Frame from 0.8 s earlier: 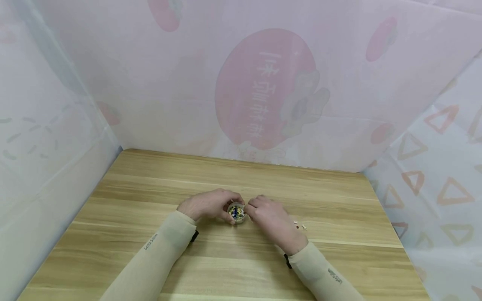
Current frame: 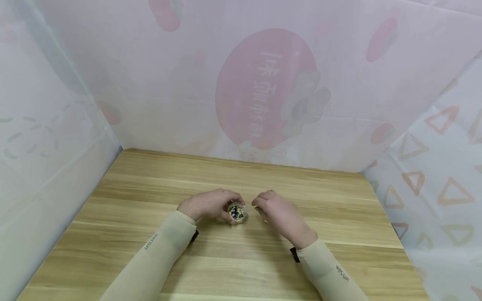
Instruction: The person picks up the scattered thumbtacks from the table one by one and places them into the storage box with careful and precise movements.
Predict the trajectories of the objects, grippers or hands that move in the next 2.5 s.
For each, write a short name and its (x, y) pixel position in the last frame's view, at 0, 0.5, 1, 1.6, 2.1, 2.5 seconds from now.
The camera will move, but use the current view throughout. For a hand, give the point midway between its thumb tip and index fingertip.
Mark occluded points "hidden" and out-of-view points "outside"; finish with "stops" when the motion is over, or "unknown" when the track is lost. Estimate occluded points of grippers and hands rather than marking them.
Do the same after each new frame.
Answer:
right hand: (249, 207) (259, 209) (261, 218) (260, 223) (252, 216) (242, 212)

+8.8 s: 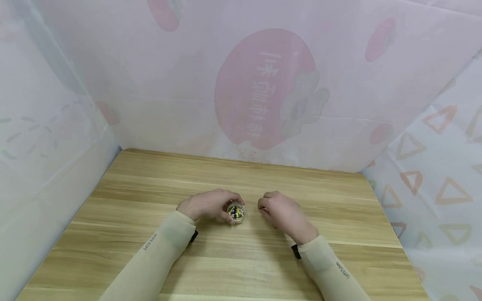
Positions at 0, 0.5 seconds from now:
white thumbtack: (259, 217) (244, 211)
right hand: (253, 210) (238, 211)

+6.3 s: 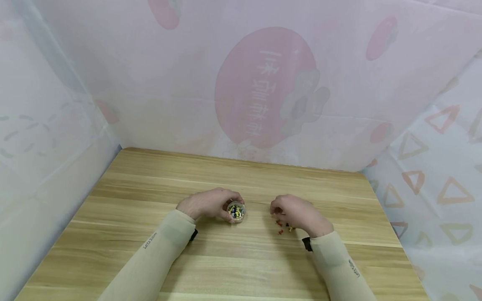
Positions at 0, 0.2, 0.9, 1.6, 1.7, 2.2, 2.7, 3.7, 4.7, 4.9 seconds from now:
red thumbtack: (278, 222) (278, 222) (278, 221) hidden hidden hidden (253, 210) hidden hidden hidden
right hand: (266, 216) (272, 218) (272, 220) (271, 219) (271, 218) (262, 207) (248, 210) (258, 212) (277, 221) (274, 220)

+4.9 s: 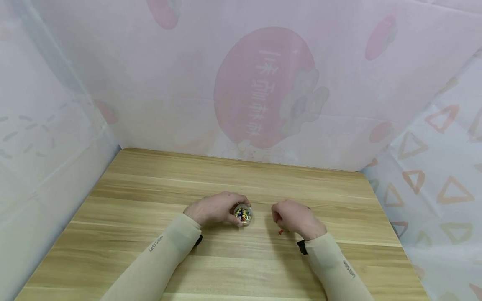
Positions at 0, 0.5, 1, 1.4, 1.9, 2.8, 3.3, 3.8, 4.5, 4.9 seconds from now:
red thumbtack: (275, 221) (263, 215) (252, 208) (252, 209) hidden hidden hidden hidden hidden hidden
red thumbtack: (280, 232) (280, 232) (280, 232) (280, 232) (280, 232) hidden hidden hidden (248, 213) hidden
right hand: (273, 220) (259, 211) (244, 210) (245, 212) (261, 219) (275, 230) (272, 225) (255, 213) (241, 212) (258, 205)

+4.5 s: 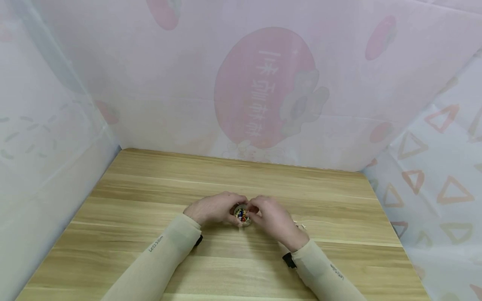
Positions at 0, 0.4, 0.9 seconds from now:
right hand: (241, 212) (258, 205) unknown

